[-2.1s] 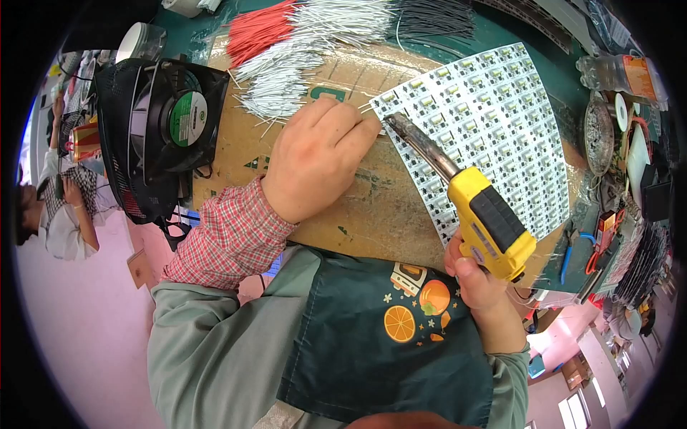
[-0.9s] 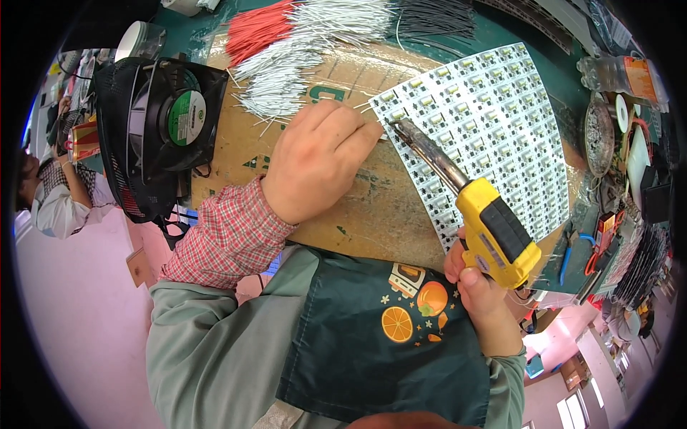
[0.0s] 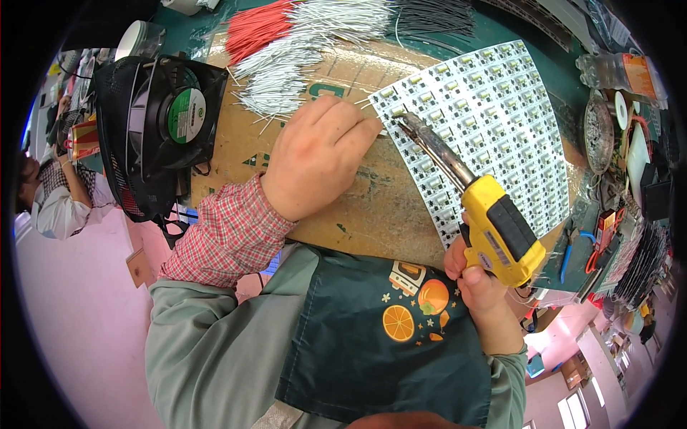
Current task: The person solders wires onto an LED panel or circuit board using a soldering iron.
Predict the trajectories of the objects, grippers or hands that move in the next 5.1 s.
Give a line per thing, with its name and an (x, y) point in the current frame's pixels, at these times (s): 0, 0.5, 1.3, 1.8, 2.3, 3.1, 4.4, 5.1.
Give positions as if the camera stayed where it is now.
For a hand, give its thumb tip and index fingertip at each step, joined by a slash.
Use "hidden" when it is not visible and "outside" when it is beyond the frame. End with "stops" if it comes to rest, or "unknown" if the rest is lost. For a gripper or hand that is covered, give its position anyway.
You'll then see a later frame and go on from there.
yellow soldering gun: (491, 217) (498, 227) (483, 224) (499, 233) (490, 234) (488, 231) (495, 234) (502, 241)
left hand: (359, 136)/(374, 125) (361, 146)/(381, 132) (364, 146)/(381, 131) (366, 146)/(381, 131) (362, 156)/(385, 139) (355, 159)/(382, 142) unknown
right hand: (462, 277)/(463, 208) (464, 288)/(464, 219) (452, 282)/(453, 236) (463, 293)/(465, 227) (459, 297)/(458, 231) (455, 289)/(455, 245) (463, 290)/(463, 227) (468, 300)/(468, 233)

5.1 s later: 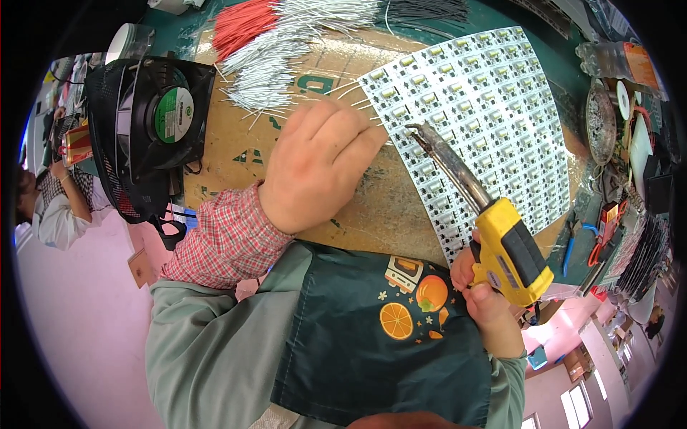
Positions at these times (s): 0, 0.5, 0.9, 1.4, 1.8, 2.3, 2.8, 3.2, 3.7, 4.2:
yellow soldering gun: (502, 235) (489, 233) (488, 230) (501, 242) (494, 244) (493, 242) (489, 238) (498, 243) (581, 245) (574, 241)
left hand: (357, 146)/(376, 129) (357, 158)/(382, 141) (357, 157)/(382, 141) (358, 158)/(382, 141) (361, 168)/(388, 147) (358, 164)/(383, 146) unknown
right hand: (467, 297)/(467, 227) (456, 293)/(459, 238) (454, 290)/(456, 242) (466, 303)/(466, 234) (458, 304)/(464, 240) (457, 301)/(460, 245) (454, 296)/(457, 256) (463, 302)/(464, 232) (537, 286)/(549, 221) (535, 287)/(546, 220)

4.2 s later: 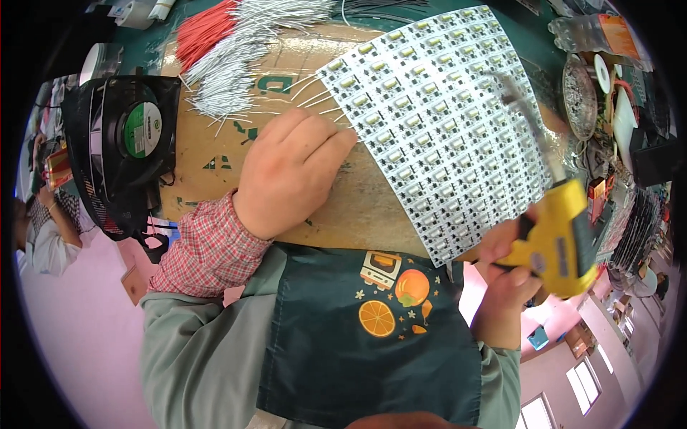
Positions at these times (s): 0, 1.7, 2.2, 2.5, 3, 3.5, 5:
yellow soldering gun: (559, 220) (467, 225) (467, 225) (466, 225) (477, 226) (476, 222) (471, 230)
left hand: (330, 156)/(347, 137) (326, 152)/(346, 135) (324, 152)/(346, 135) (325, 152)/(348, 135) (325, 153)/(348, 135) (327, 135)/(340, 123) (336, 154)/(354, 142)
right hand: (520, 272)/(528, 201) (431, 273)/(430, 254) (431, 273)/(432, 259) (431, 272)/(431, 255) (440, 275)/(438, 247) (445, 281)/(437, 250) (442, 285)/(440, 262)

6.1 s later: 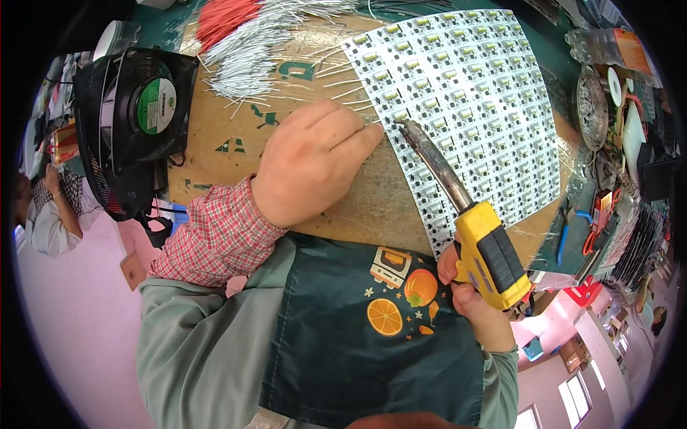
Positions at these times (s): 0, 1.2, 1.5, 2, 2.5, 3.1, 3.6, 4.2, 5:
yellow soldering gun: (484, 238) (494, 236) (497, 245) (487, 242) (483, 238) (487, 240) (499, 238) stops
left hand: (352, 144)/(376, 131) (361, 142)/(377, 128) (359, 140)/(376, 126) (359, 149)/(384, 136) (358, 149)/(383, 136) (360, 148)/(383, 136) (366, 134)/(367, 120) (240, 37)/(241, 29) (240, 85)/(236, 75)
right hand: (448, 288)/(447, 261) (457, 302)/(454, 224) (468, 307)/(463, 227) (456, 306)/(456, 235) (447, 288)/(448, 271) (457, 294)/(451, 261) (471, 294)/(464, 225) (472, 290)/(462, 220) (469, 291)/(460, 219)

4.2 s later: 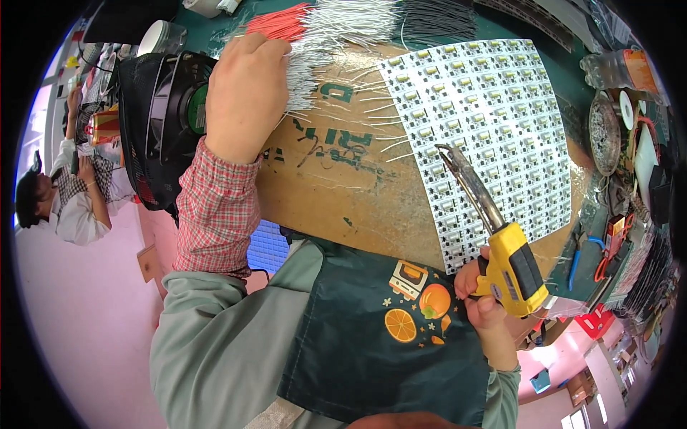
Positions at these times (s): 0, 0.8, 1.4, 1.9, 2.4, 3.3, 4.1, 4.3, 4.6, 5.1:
yellow soldering gun: (510, 254) (509, 255) (511, 256) (511, 257) (510, 258) (503, 268) (496, 261) (493, 260) (498, 262) (500, 256)
left hand: (282, 55)/(283, 48) (281, 100)/(278, 90) (301, 98)/(298, 96) (347, 123)/(351, 113) (373, 170)/(404, 157) (383, 176)/(402, 166) (387, 173)/(404, 160) stops
right hand: (481, 306)/(478, 241) (478, 306)/(476, 240) (481, 310)/(479, 240) (480, 311)/(478, 241) (478, 312)/(477, 242) (472, 320)/(475, 251) (458, 316)/(464, 266) (455, 301)/(459, 288) (461, 318)/(464, 259) (464, 316)/(470, 238)

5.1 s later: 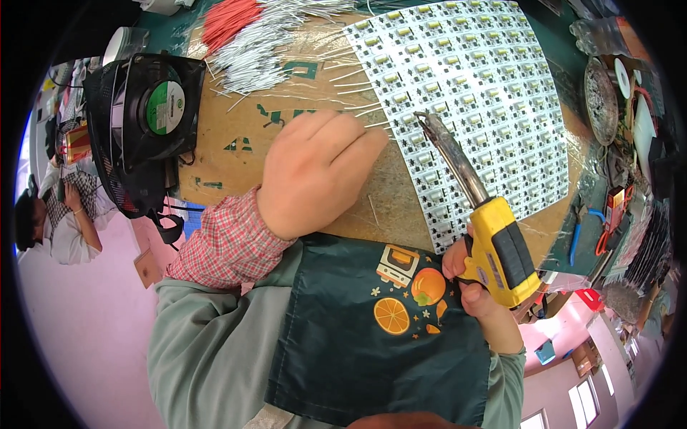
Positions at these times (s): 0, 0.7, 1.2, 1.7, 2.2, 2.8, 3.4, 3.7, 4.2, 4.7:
yellow soldering gun: (496, 235) (493, 247) (490, 242) (499, 245) (503, 250) (498, 247) (495, 245) (503, 249) (508, 255) (493, 263)
left hand: (363, 151)/(379, 136) (371, 153)/(389, 139) (371, 155)/(388, 141) (372, 153)/(387, 139) (344, 153)/(363, 139) (379, 158)/(392, 146) (379, 158)/(394, 147) (379, 158)/(393, 146) (350, 161)/(370, 143) (381, 173)/(396, 160)
right hand: (461, 302)/(462, 216) (461, 296)/(459, 276) (453, 286)/(456, 277) (470, 309)/(468, 229) (475, 313)/(471, 232) (469, 307)/(465, 240) (462, 301)/(461, 257) (474, 311)/(471, 233) (481, 311)/(476, 244) (462, 302)/(460, 289)

